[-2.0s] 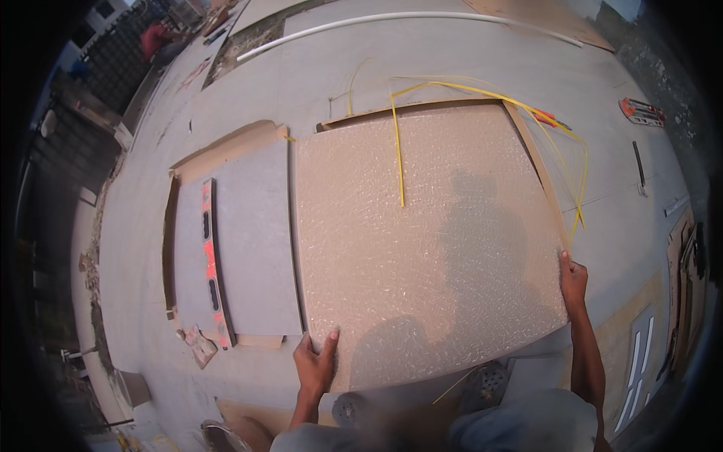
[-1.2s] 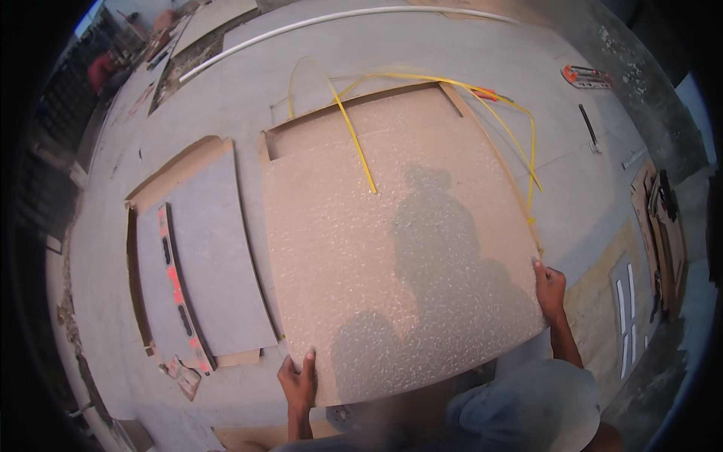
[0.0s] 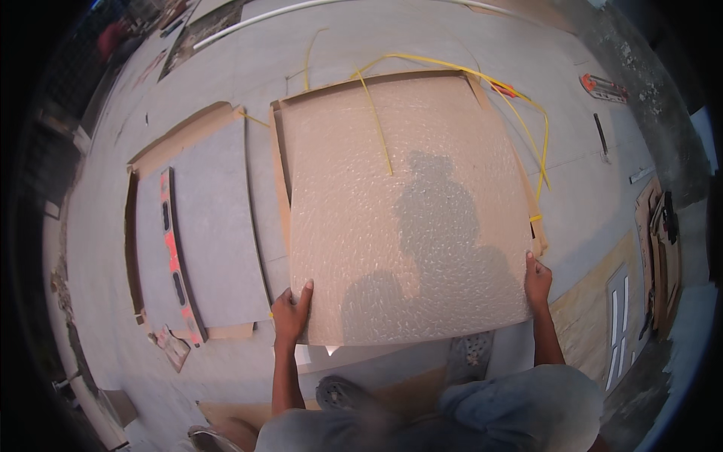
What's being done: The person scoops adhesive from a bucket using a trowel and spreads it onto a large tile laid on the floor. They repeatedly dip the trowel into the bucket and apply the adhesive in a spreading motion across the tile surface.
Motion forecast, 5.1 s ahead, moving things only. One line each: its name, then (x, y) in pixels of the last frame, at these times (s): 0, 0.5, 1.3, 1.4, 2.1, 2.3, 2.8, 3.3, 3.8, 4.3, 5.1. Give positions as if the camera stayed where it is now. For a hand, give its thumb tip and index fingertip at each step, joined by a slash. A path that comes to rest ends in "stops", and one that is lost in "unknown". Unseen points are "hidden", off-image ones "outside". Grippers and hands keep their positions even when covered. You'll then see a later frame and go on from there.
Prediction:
large beige tile: (407, 215) (408, 214) (403, 232) (409, 232) (405, 217) (412, 214) (423, 220) (412, 225) (416, 214) (399, 214) (385, 225)
yellow packing strap: (366, 88) (366, 88) (366, 88) (366, 88) (366, 88) (370, 87) (288, 173) (268, 184) (245, 146) (245, 186) (294, 148)
left hand: (311, 284)/(300, 297) (314, 282)/(299, 302) (307, 282)/(294, 304) (307, 283)/(294, 304) (302, 282)/(295, 295) (309, 279)/(301, 291) (224, 303)/(260, 292) (232, 310)/(241, 334) (255, 255)/(252, 245) (269, 236)/(265, 237) (251, 365)/(252, 358)
right hand: (530, 254)/(528, 276) (531, 252)/(530, 274) (528, 252)/(527, 270) (529, 252)/(527, 271) (448, 205)/(462, 200) (387, 167)/(403, 163) (324, 410)/(321, 403) (333, 382)/(330, 367) (354, 333)/(343, 307) (358, 332)/(347, 310) (359, 321)/(348, 303)

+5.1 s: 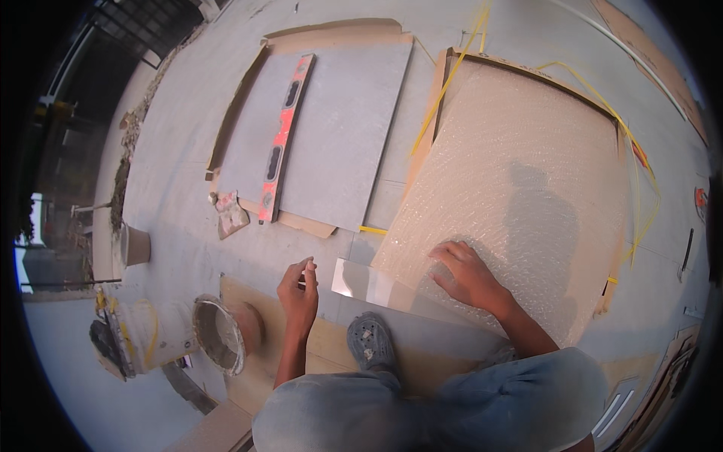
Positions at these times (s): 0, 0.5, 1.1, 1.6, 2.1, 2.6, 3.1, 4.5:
mortar bucket with wire handle: (226, 332) (226, 332) (199, 345) (185, 342) (211, 330) (274, 282) (284, 282) (284, 282)
red-handled trowel: (230, 215) (230, 215) (230, 215) (230, 215) (230, 215) (230, 215) (230, 215) (389, 185)
left hand: (310, 264)/(313, 259) (270, 365)/(272, 362) (212, 368)/(222, 350) (200, 351)/(204, 330) (209, 354)/(218, 329) (264, 355)/(275, 316) (271, 314)/(254, 307) (276, 222)/(278, 207)
right hand: (436, 276)/(436, 255) (491, 240)/(492, 223) (423, 245)/(430, 233) (232, 329)/(254, 313) (245, 295)/(274, 297) (275, 212)/(312, 221) (244, 214)/(244, 196) (392, 173)/(404, 164)

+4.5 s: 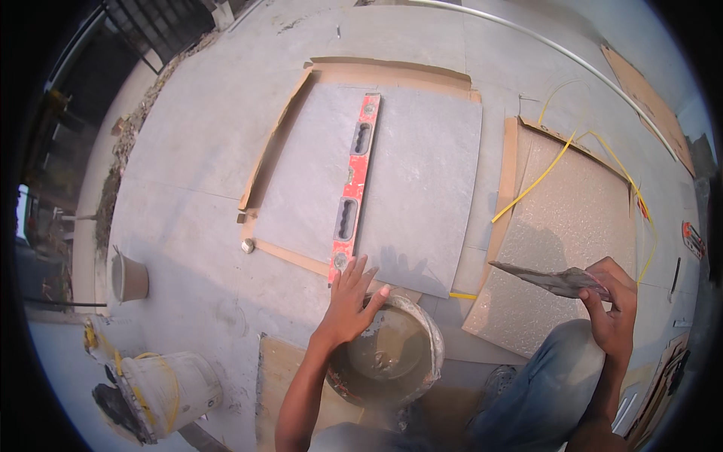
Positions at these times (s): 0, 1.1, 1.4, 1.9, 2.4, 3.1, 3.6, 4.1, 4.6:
mortar bucket with wire handle: (382, 350) outside outside (133, 413) (102, 231) (167, 67) (239, 0) outside outside
red-handled trowel: (559, 280) (642, 402) (553, 356) (411, 380) outside (190, 178) outside outside outside
left hand: (386, 292)/(373, 272) outside outside (101, 309)/(109, 317) (96, 180)/(99, 187) (156, 56)/(157, 61) outside outside outside
right hand: (580, 279)/(581, 271) (656, 394)/(651, 400) (581, 361)/(573, 361) (417, 383)/(434, 392) outside (183, 155)/(187, 168) outside outside outside

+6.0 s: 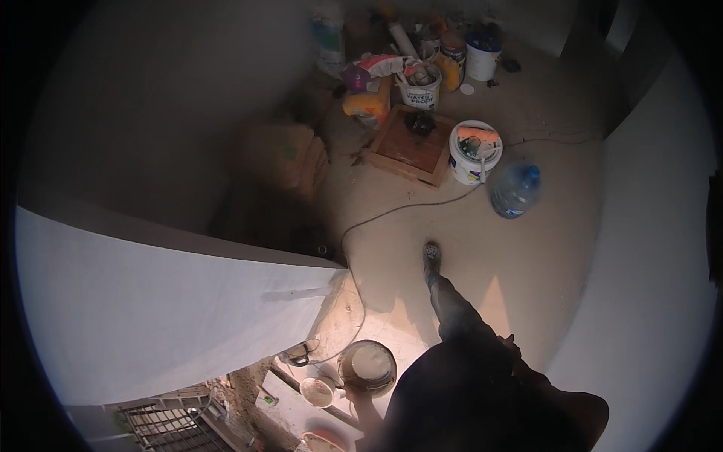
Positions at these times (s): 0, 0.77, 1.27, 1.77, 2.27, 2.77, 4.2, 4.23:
mortar bucket with wire handle: (367, 367) (268, 163) (264, 117) (301, 143) (310, 155) stops
red-handled trowel: (507, 341) (390, 127) (357, 98) (327, 93) (313, 119) (296, 122) (303, 155) (302, 155)
left hand: (345, 375)/(347, 371) (249, 154)/(249, 159) (257, 111)/(255, 113) (300, 147)/(300, 146) (311, 156)/(314, 156) (300, 149)/(300, 155) (256, 154)/(249, 164) (255, 157)/(249, 166)
right hand: (493, 329)/(494, 332) (399, 120)/(399, 120) (360, 101)/(362, 100) (333, 86)/(334, 89) (315, 112)/(319, 113) (300, 123)/(298, 122) (300, 153)/(299, 154) (299, 152)/(299, 153)

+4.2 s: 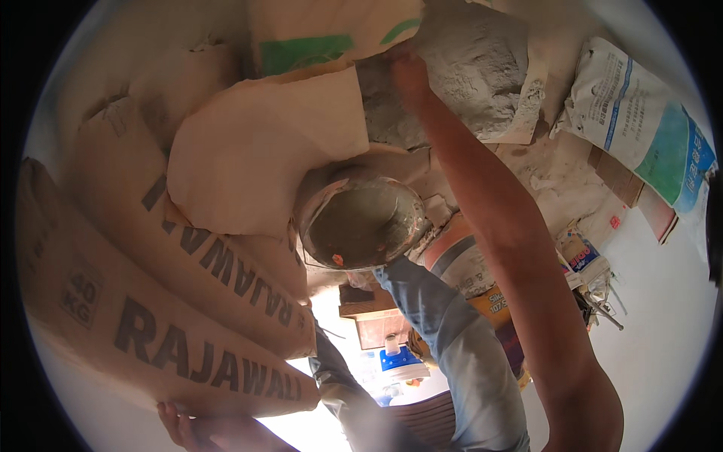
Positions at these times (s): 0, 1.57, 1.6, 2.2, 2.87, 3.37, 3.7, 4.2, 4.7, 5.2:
red-handled trowel: (380, 70) (376, 208) (381, 209) (378, 208) (517, 57) (438, 37) (483, 54) (474, 56) (427, 59) (416, 67)
left hand: (215, 440)/(171, 414) (216, 378)/(199, 357) (218, 378)/(201, 357) (171, 406)/(152, 378) unknown
right hand: (385, 59)/(384, 51) (379, 224)/(390, 218) (380, 224)/(392, 218) (390, 221)/(395, 208) (500, 82)/(507, 73) (445, 66)/(448, 46) (486, 66)/(494, 56) (476, 56)/(485, 56) (417, 58)/(425, 60) (429, 67)/(434, 61)

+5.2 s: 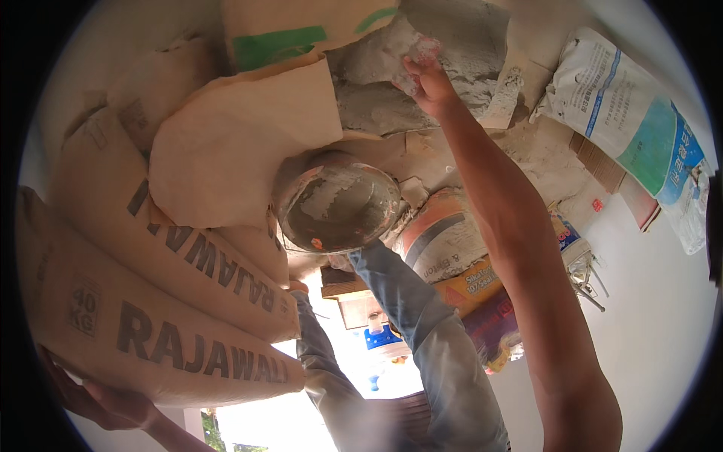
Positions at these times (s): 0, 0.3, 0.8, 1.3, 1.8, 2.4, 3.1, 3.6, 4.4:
red-handled trowel: (390, 56) (416, 86) (390, 206) (372, 192) (376, 213) (427, 182) (370, 29) (367, 30) (422, 97)
right hand: (402, 56)/(408, 50) (430, 96)/(434, 86) (398, 224)/(406, 210) (375, 206)/(380, 204) (384, 225)/(394, 212) (423, 199)/(441, 184) (370, 48)/(380, 29) (360, 48)/(368, 31) (431, 104)/(434, 104)

